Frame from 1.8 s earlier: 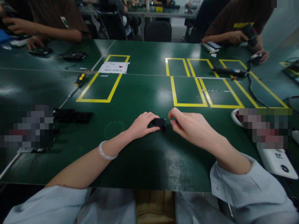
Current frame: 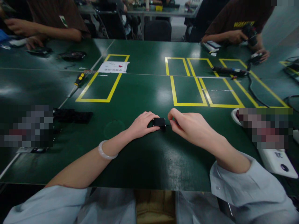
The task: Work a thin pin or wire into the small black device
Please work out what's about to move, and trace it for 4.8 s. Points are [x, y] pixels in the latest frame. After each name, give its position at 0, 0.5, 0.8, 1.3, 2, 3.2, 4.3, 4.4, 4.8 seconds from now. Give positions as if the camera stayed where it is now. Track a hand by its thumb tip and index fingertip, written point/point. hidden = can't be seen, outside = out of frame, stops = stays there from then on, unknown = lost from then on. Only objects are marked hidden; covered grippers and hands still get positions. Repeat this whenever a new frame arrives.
thin metal pin tool: [169, 123] [168, 123] [169, 123] [168, 122] [168, 121] [167, 118] stops
right hand: [171, 121]/[171, 121] [170, 121]/[171, 121] [171, 120]/[172, 120] [169, 121]/[174, 120] [168, 120]/[173, 121] [168, 115]/[168, 114] [169, 117]/[167, 115] stops

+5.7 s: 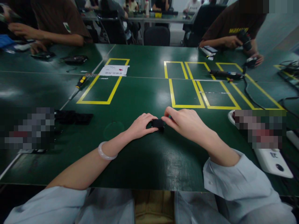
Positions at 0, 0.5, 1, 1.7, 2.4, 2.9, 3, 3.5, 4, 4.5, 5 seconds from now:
left hand: [159, 129]/[158, 122] [159, 129]/[158, 122] [159, 129]/[157, 121] [159, 129]/[157, 121] [158, 130]/[157, 121] [158, 130]/[159, 117] [158, 129]/[160, 116] [157, 129]/[162, 121] [158, 129]/[160, 115] stops

